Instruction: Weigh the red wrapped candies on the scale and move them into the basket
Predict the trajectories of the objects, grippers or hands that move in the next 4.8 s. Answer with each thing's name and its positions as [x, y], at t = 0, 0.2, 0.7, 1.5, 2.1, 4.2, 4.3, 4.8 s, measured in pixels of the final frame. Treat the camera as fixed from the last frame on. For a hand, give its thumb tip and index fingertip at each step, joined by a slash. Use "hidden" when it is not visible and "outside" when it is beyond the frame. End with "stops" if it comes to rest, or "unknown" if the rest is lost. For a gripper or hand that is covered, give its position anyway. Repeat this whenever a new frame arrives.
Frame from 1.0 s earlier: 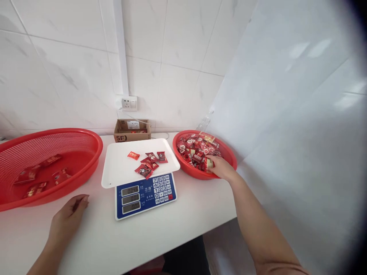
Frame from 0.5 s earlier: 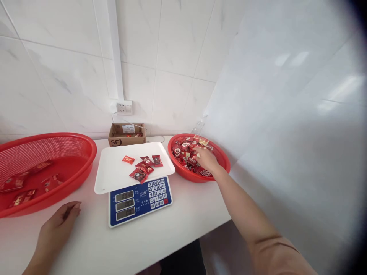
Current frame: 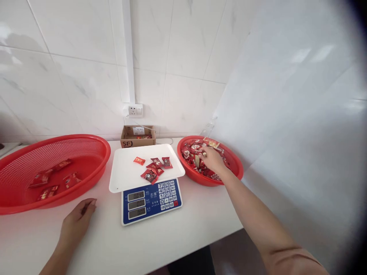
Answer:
red candy bar with white lettering: [202, 152] [185, 153] [166, 160] [168, 166] stops
red oval plastic basket: [50, 172] [50, 172] [50, 172] [50, 172] [50, 172] hidden hidden outside
right hand: [200, 155]/[198, 152] [184, 155]/[182, 151] [168, 162]/[164, 157] [195, 189]/[192, 190] [186, 192]/[183, 193] [185, 194]/[181, 196] stops

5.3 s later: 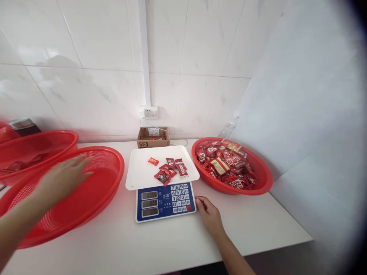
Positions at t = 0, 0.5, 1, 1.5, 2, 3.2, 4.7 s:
red candy bar with white lettering: [182, 168] [182, 168] [182, 168] [182, 168] [182, 168] [183, 169] [102, 192]
small orange-red candy: [153, 161] [149, 158] [102, 180] stops
dark red square candy packet: [162, 177] [162, 177] [164, 180] [134, 160] [84, 189] stops
long red and gold candy packet: [168, 170] [168, 170] [168, 170] [168, 170] [171, 173] [60, 214] [60, 214]
left hand: [91, 170]/[91, 159] [144, 162]/[151, 160] [164, 190]/[165, 178] [128, 165]/[131, 165] [171, 180]/[178, 169] [186, 170]/[179, 159] [170, 172]/[180, 167]

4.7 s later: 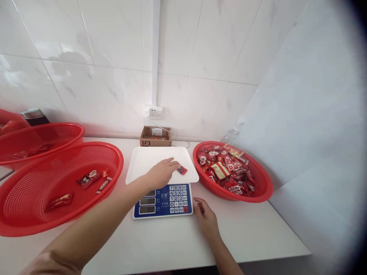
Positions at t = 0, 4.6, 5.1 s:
right hand: [195, 203]/[193, 200] [234, 179]/[228, 175] [231, 183]/[226, 179]

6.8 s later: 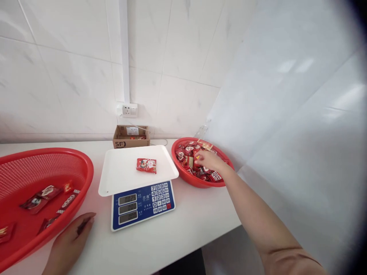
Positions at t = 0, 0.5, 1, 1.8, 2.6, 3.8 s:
red square candy with white label: hidden [192, 152] [159, 162] [128, 179] stops
narrow red and white candy: hidden hidden hidden hidden [198, 154] [147, 170]
right hand: [196, 161]/[195, 158] [194, 155]/[196, 158] [162, 165]/[163, 166] [192, 158]/[189, 155] [195, 155]/[193, 156] [166, 159]/[162, 152]

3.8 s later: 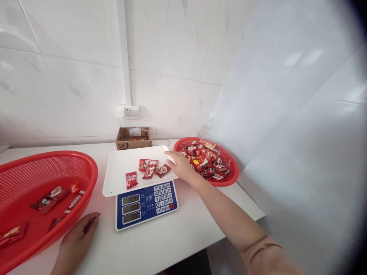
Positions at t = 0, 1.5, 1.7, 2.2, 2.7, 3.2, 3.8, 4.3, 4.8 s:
right hand: [168, 160]/[164, 153] [170, 159]/[165, 151] [179, 157]/[174, 153] [191, 169]/[184, 160] [208, 160]/[202, 150] [204, 161]/[202, 154] [188, 161]/[187, 156] [182, 161]/[182, 162] [187, 155]/[185, 153]

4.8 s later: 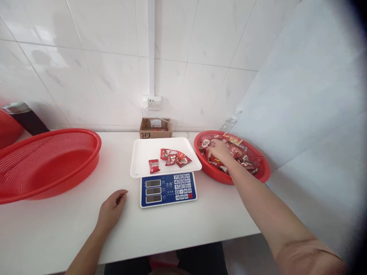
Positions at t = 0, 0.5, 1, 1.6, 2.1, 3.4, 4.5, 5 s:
narrow red and white candy: [171, 160] [171, 160] [171, 160] [171, 160] [170, 159] [191, 209] hidden hidden
dark red candy with white lettering: [209, 148] [174, 148] [177, 151] stops
left hand: [125, 195]/[126, 193] [125, 195]/[126, 193] [125, 195]/[126, 193] [126, 195]/[126, 193] [171, 167]/[172, 158] [165, 229]/[170, 225] [158, 168]/[157, 165] [146, 163]/[150, 162]
right hand: [208, 148]/[206, 146] [185, 150]/[180, 149] [220, 165]/[218, 160] [209, 184]/[207, 180] [203, 188]/[201, 185] [189, 212]/[182, 208] [205, 188]/[203, 185] [205, 189]/[202, 186]

